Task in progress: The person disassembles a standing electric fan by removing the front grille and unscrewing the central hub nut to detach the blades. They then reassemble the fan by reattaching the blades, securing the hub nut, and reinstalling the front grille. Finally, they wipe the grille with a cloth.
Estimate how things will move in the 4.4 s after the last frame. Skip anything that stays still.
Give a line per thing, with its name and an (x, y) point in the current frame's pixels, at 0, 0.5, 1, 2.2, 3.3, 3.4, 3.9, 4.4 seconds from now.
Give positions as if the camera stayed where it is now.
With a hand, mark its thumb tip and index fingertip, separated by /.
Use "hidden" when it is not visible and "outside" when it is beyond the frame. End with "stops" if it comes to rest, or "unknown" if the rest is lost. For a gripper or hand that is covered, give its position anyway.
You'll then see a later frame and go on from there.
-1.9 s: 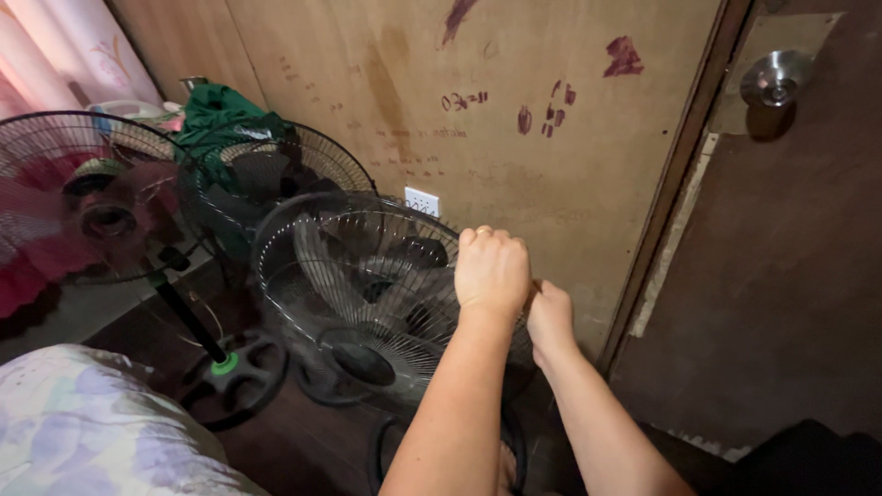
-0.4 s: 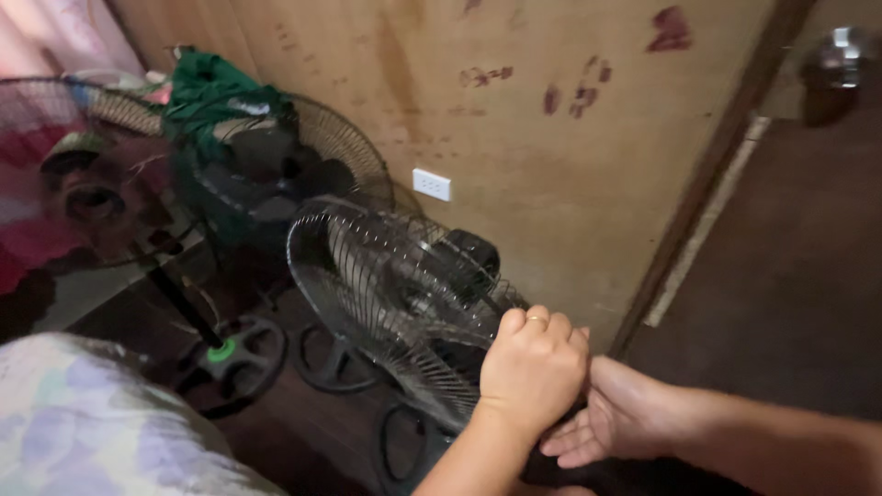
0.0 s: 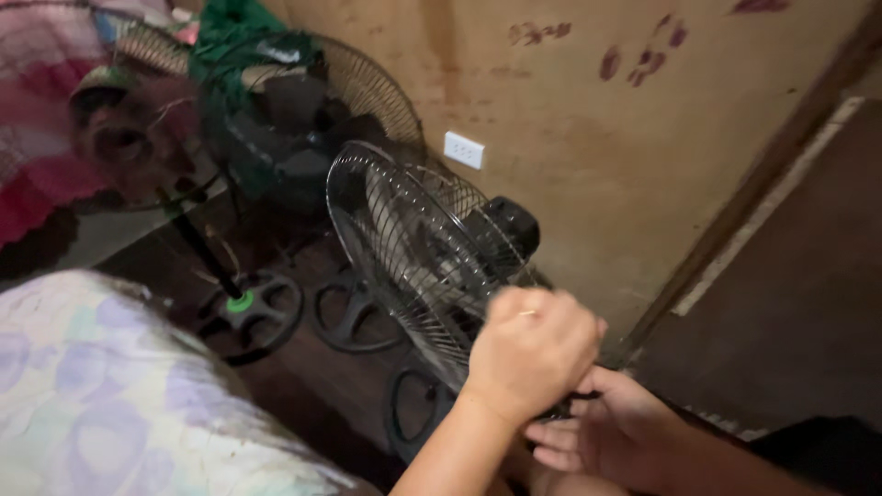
round wire front fan grille: (420, 282) (390, 304) (386, 296) (403, 288) (340, 353) (340, 353) (377, 329) (381, 315)
black standing fan with grey blades: (475, 255) (456, 263) (455, 262) (462, 259) (410, 311) (410, 311) (442, 296) (445, 288)
white wet wipe: hidden hidden hidden hidden outside outside (511, 431) (491, 416)
left hand: (596, 320)/(580, 315) (483, 288)/(401, 230) (434, 285)/(372, 230) (442, 253)/(386, 198) outside outside (457, 348)/(412, 285) (472, 324)/(436, 273)
right hand: (566, 373)/(543, 394) (521, 393)/(470, 425) (477, 406)/(455, 418) (493, 418)/(489, 423) outside/(360, 494) outside (512, 422)/(513, 404) (484, 415)/(506, 400)

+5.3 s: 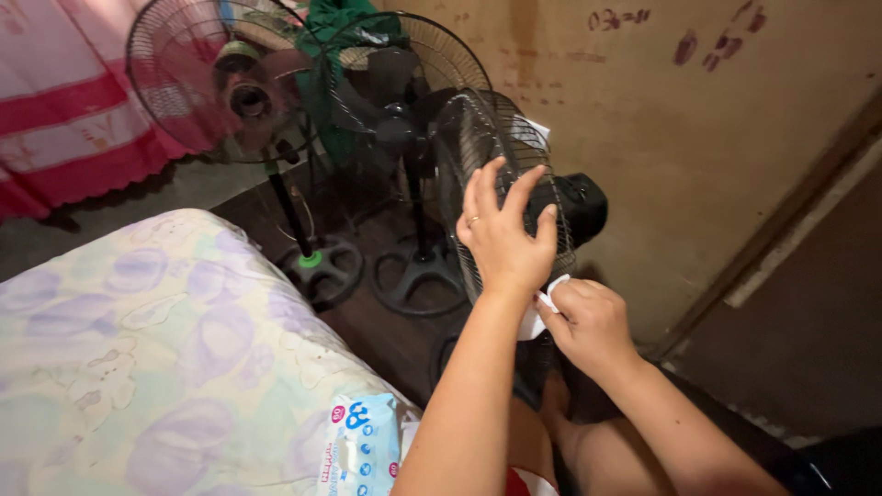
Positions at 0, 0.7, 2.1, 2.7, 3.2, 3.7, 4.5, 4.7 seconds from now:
round wire front fan grille: (485, 227) (485, 206) (472, 277) (477, 273) (452, 276) (480, 281) (515, 305) (516, 306)
black standing fan with grey blades: (558, 214) (553, 186) (520, 223) (524, 217) (513, 219) stops
white wet wipe: (543, 309) hidden (566, 370) (563, 363) (572, 345) (560, 306) (697, 340) (735, 348)
left hand: (552, 213)/(540, 173) (540, 159)/(531, 125) (485, 201)/(470, 173) (503, 196)/(487, 170) (522, 204)/(511, 173) (507, 215)/(491, 185) (336, 273)/(338, 261) (345, 279)/(350, 268)
right hand: (538, 300)/(560, 309) (527, 326)/(541, 325) (582, 354)/(567, 341) (572, 372)/(565, 346) (557, 340)/(563, 347) (559, 282)/(540, 278) (728, 286)/(692, 287) (777, 296)/(734, 290)

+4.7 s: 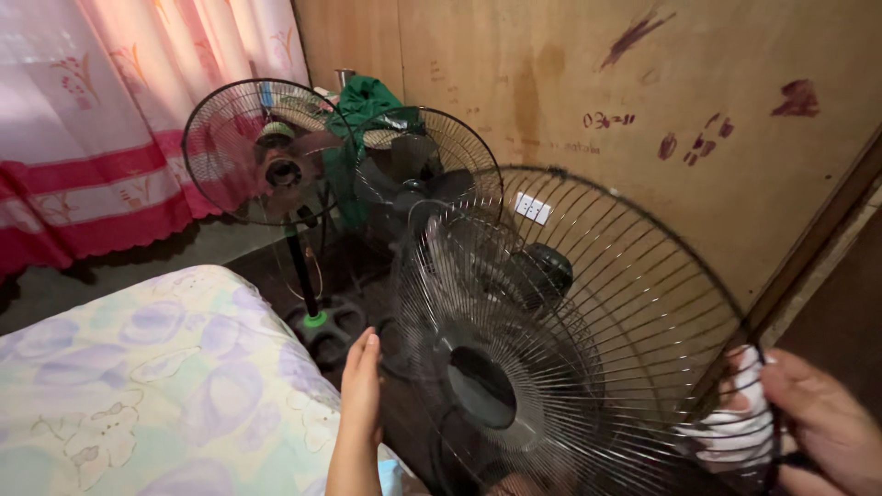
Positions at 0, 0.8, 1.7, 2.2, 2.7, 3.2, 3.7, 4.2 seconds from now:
round wire front fan grille: (531, 369) (482, 368) (363, 383) (549, 322) (691, 346) (696, 335) (717, 337) (706, 335)
white wet wipe: (737, 416) (719, 422) (598, 398) (710, 335) (632, 332) (633, 321) (581, 300) (684, 382)
left hand: (371, 336)/(373, 327) (280, 365)/(380, 357) (137, 460)/(190, 418) (365, 390)/(378, 366) (484, 393)/(491, 367) (504, 393)/(505, 368) (549, 397)/(540, 369) (543, 401)/(535, 375)
right hand: (769, 368)/(731, 361) (737, 407)/(696, 386) (595, 493)/(569, 467) (737, 309)/(751, 292) (554, 385)/(558, 311) (648, 348)/(628, 305) (590, 332)/(587, 302) (721, 372)/(721, 355)

